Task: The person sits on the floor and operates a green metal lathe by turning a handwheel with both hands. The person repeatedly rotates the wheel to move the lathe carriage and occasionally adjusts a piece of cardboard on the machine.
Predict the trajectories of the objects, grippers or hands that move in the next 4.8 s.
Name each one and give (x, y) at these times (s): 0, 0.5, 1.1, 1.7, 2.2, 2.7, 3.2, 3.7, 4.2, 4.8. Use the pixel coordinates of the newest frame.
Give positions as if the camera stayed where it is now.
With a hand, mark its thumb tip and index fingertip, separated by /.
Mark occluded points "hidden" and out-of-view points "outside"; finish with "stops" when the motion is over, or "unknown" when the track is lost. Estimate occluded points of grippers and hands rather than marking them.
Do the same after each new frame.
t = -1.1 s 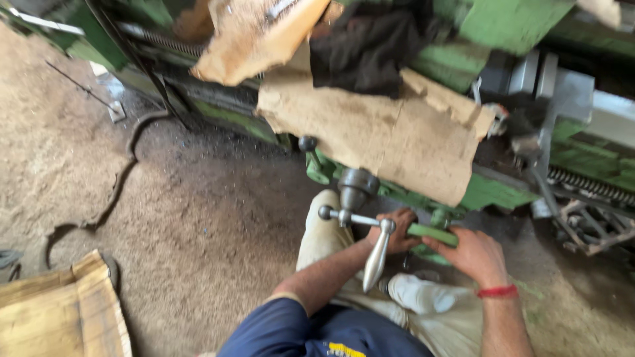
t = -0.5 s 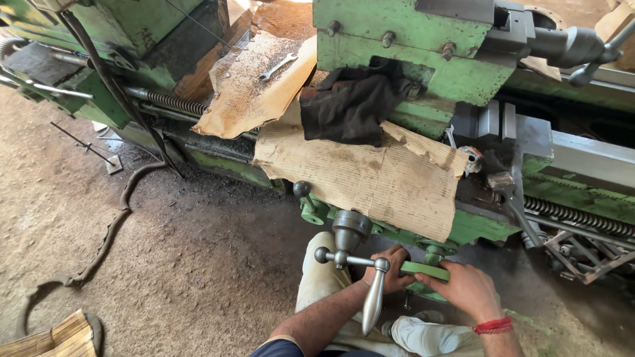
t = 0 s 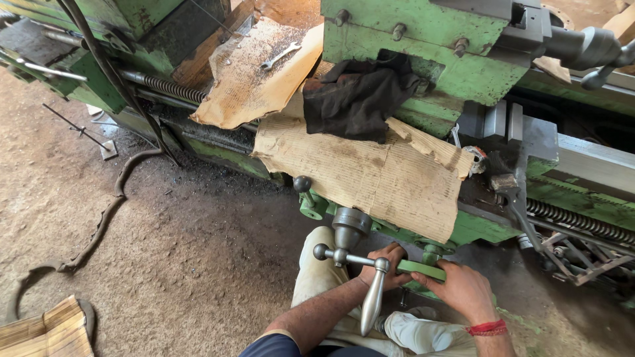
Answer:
green handwheel: (421, 270) (422, 273) (418, 269) (390, 272) (378, 263) (362, 252) (361, 247) (373, 264) (380, 262) (380, 248)
left hand: (411, 276)/(402, 258) (412, 282)/(403, 260) (410, 278)/(403, 258) (374, 285)/(376, 269) (346, 274)/(348, 272) (342, 268)/(350, 275) (326, 250)/(338, 267) (325, 242)/(343, 266) (324, 248)/(359, 263) (345, 231)/(381, 250)
right hand: (414, 278)/(433, 273) (413, 281)/(433, 276) (409, 275)/(428, 265) (391, 278)/(400, 255) (370, 268)/(371, 242) (346, 258)/(351, 230) (336, 250)/(345, 228) (360, 264)/(369, 246) (374, 266)/(380, 254) (377, 253)/(386, 241)

